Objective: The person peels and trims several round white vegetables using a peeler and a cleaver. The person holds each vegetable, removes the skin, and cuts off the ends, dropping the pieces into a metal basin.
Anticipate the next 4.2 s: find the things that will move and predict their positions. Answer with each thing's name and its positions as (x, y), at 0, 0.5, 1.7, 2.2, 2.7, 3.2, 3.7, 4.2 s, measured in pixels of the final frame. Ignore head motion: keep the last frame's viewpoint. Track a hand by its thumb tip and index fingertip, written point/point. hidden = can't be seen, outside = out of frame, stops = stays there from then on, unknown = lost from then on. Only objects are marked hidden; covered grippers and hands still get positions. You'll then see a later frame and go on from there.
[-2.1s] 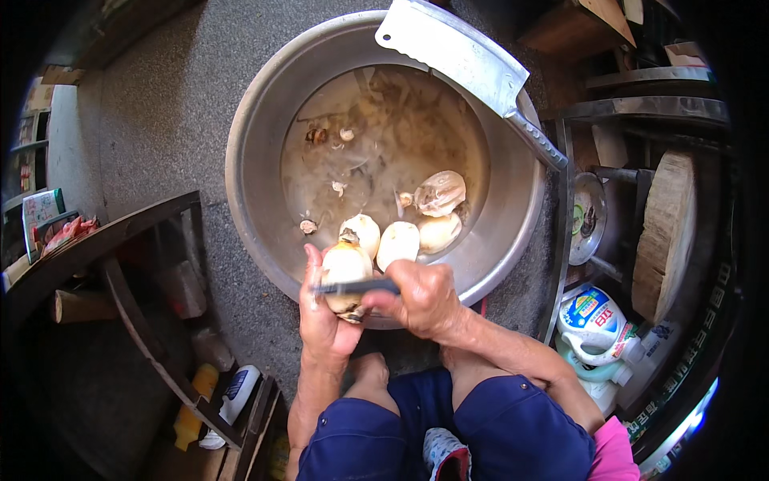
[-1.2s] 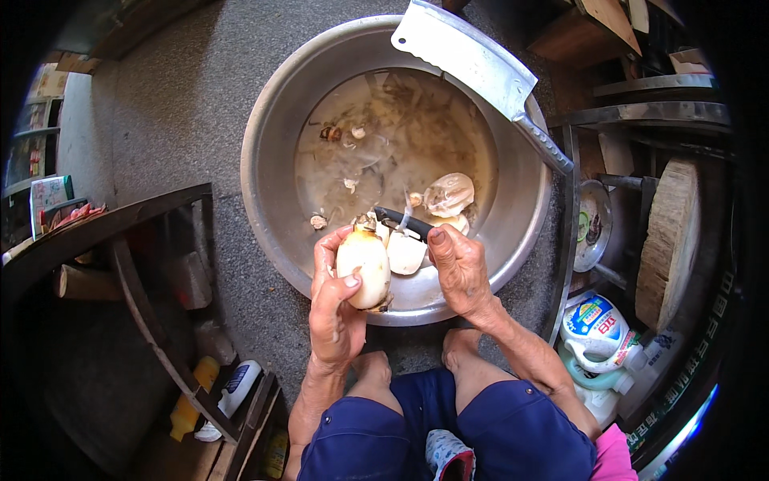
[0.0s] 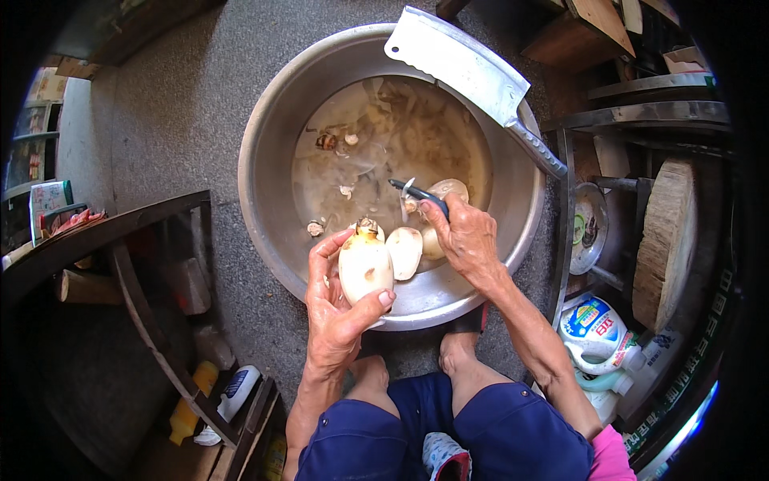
white lotus root segment: (365, 267) (358, 267) (330, 251) (337, 243) (340, 250) (349, 239) (302, 264) (323, 249)
dark blue-handled peeler: (422, 196) (388, 160) stops
large steel cleaver: (466, 66) (464, 64) (325, 323) (327, 310) (427, 253) (365, 295) (382, 261) (354, 320)
left hand: (392, 294)/(348, 228) (315, 256)/(345, 228) (276, 221)/(314, 205) (276, 231)/(310, 210) (302, 247)/(337, 228) (327, 253)/(318, 235) (322, 282)/(307, 248) (281, 256)/(329, 234)
right hand: (425, 210)/(447, 216) (502, 139)/(519, 96) (437, 330)/(420, 285) (435, 324)/(422, 275) (435, 291)/(433, 257) (466, 333)/(450, 280) (471, 319)/(463, 272) (468, 343)/(446, 294)

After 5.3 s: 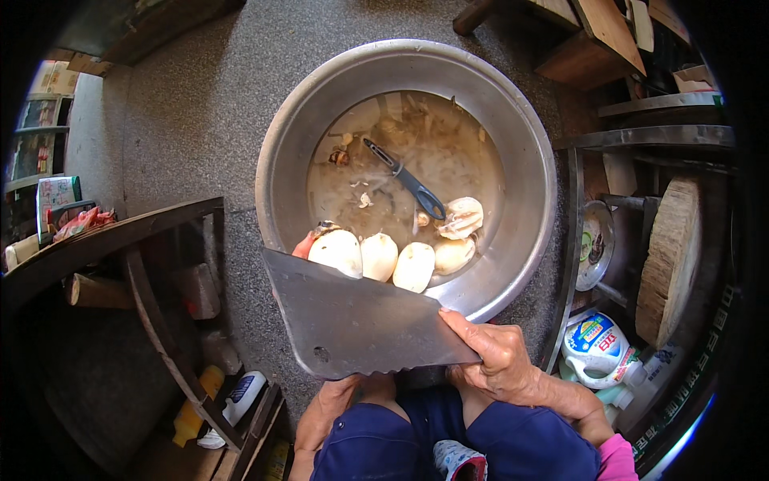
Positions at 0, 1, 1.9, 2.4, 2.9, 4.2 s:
white lotus root segment: (335, 254) (319, 262) (326, 280) (325, 283) (323, 276) (334, 274)
large steel cleaver: (367, 322) (460, 246) (440, 339) (432, 335) (424, 325) (427, 319)
left hand: (330, 271)/(296, 238) (328, 287)/(286, 232) (359, 312)/(308, 239) (366, 305)/(313, 245) (365, 284)/(305, 244) (365, 288)/(329, 245)
right hand: (463, 361)/(446, 308) (500, 318)/(496, 293) (532, 352)/(516, 310) (520, 357)/(504, 315) stops

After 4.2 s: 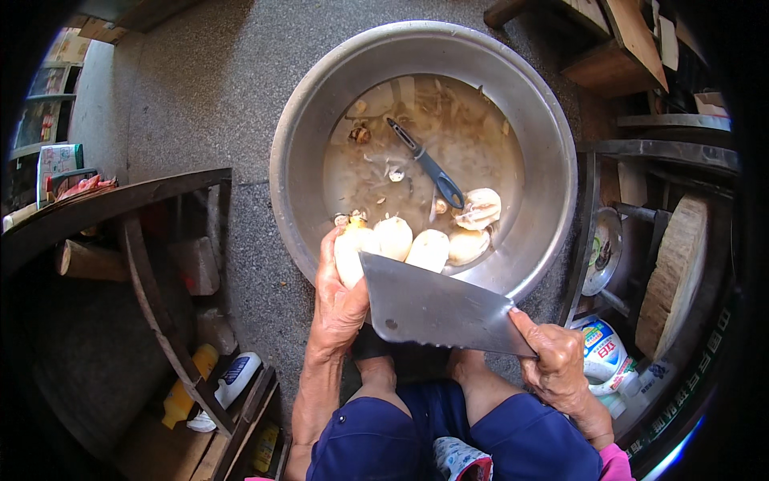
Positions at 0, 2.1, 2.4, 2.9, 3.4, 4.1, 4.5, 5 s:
white lotus root segment: (354, 253) (350, 245) (424, 295) (380, 232) (373, 226) (348, 221) (414, 263) (367, 224)
large steel cleaver: (442, 308) (369, 304) (382, 232) (487, 177) (387, 288) (379, 284) (396, 204) (367, 289)
left hand: (388, 269)/(350, 223) (309, 239)/(303, 232) (406, 275)/(388, 250) (363, 235)/(372, 207) (358, 238)/(360, 220) (319, 224)/(340, 214) (382, 231)/(390, 229) (334, 224)/(359, 215)
right hand: (526, 355)/(518, 309) (464, 340)/(458, 278) (466, 305)/(466, 250) (496, 266)/(495, 260) (482, 342)/(478, 276) (464, 339)/(461, 279) (459, 296)/(464, 244) (471, 331)/(464, 270)

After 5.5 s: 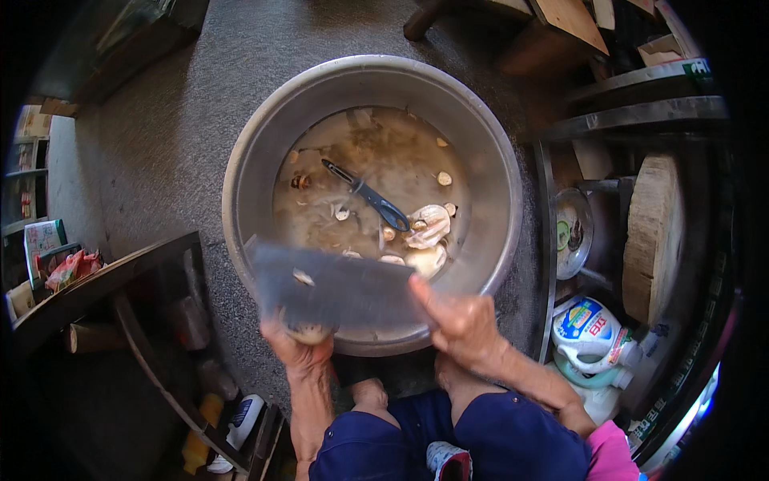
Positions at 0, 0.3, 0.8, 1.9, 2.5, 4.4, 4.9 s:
white lotus root segment: (308, 329) (319, 309) (329, 286) (339, 296) (337, 279) (319, 314) (327, 320)
large steel cleaver: (342, 291) (371, 267) (326, 357) (393, 222) (357, 319) (350, 276) (360, 274)
left hand: (271, 289)/(297, 284) (281, 281)/(303, 268) (301, 284)/(317, 274) (376, 325)/(332, 257) (360, 311)/(343, 267) (369, 314)/(320, 282) (378, 346)/(344, 292)
right hand: (433, 322)/(417, 277) (455, 314)/(443, 263) (437, 345)/(405, 310) (450, 319)/(456, 341) (457, 343)/(437, 309) (426, 351)/(419, 340) (438, 350)/(435, 350)

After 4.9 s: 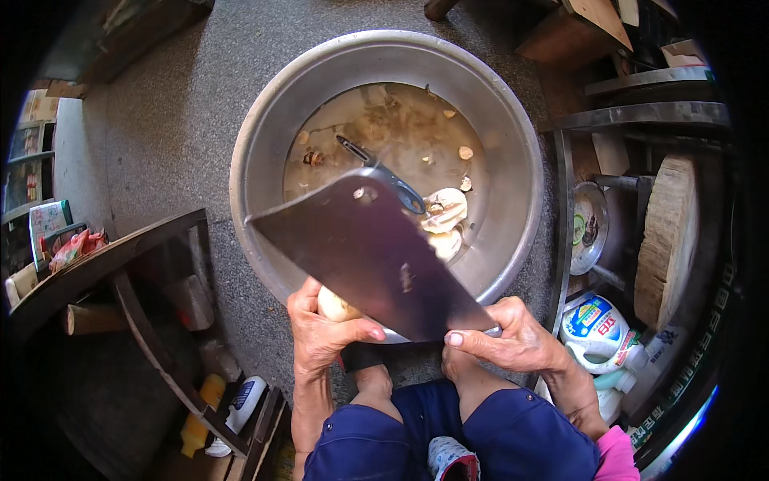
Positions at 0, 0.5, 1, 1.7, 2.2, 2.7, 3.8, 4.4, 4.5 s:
white lotus root segment: (335, 304) (333, 306) (334, 296) (294, 283) (297, 288) (294, 285) (307, 279) stops
large steel cleaver: (373, 256) (369, 256) (373, 246) (420, 299) (412, 300) (411, 310) (414, 301) (430, 284) (432, 284)
left hand: (388, 333)/(355, 274) (391, 322)/(359, 272) (389, 302)/(341, 260) (350, 314)/(291, 242) (350, 306)/(300, 251) (341, 320)/(294, 245) (311, 308)/(313, 244) (339, 304)/(297, 245) (329, 297)/(297, 242)
right hand: (452, 341)/(448, 340) (448, 340)/(441, 337) (445, 334)/(438, 331) (488, 358)/(488, 356) (484, 356)/(479, 351) (484, 356)/(481, 350) (479, 351)/(484, 353) (484, 348)/(484, 350) (486, 351)/(487, 353)

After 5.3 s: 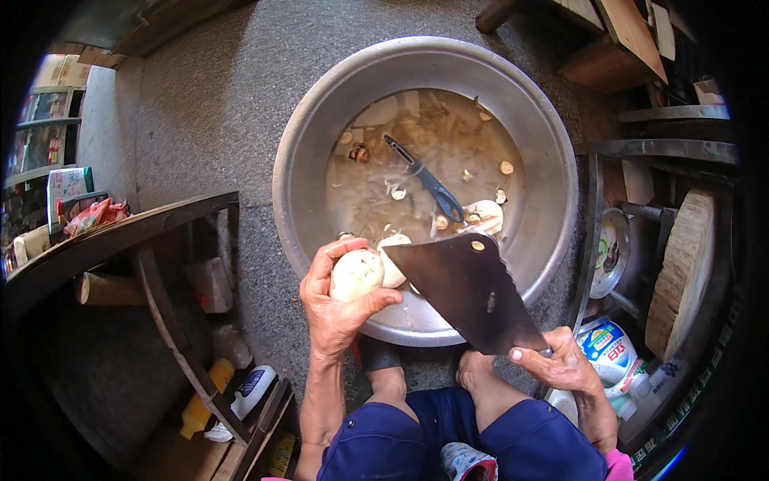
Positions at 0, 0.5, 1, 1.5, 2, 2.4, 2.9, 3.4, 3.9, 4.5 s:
white lotus root segment: (357, 275) (356, 295) (359, 291) (351, 291) (371, 276) (371, 291) (366, 289) (373, 287) (371, 285) (363, 300)
large steel cleaver: (467, 289) (458, 314) (461, 300) (458, 314) (487, 282) (456, 330) (460, 332) (462, 323) (482, 285) (461, 330)
left hand: (402, 295)/(361, 241) (400, 308)/(371, 267) (406, 305)/(371, 261) (408, 303)/(360, 261) (391, 303)/(369, 239) (407, 339)/(393, 267) (409, 342)/(383, 261) (418, 330)/(389, 261) (417, 314)/(373, 249) (419, 331)/(378, 277)
right hand: (513, 354)/(512, 356) (517, 364)/(511, 357) (514, 361)/(512, 357) (514, 368)/(507, 360) (528, 352)/(525, 345) (520, 368)/(519, 363) (518, 376)/(520, 372) (518, 370)/(511, 359) (521, 354)/(517, 349) (517, 376)/(509, 365)

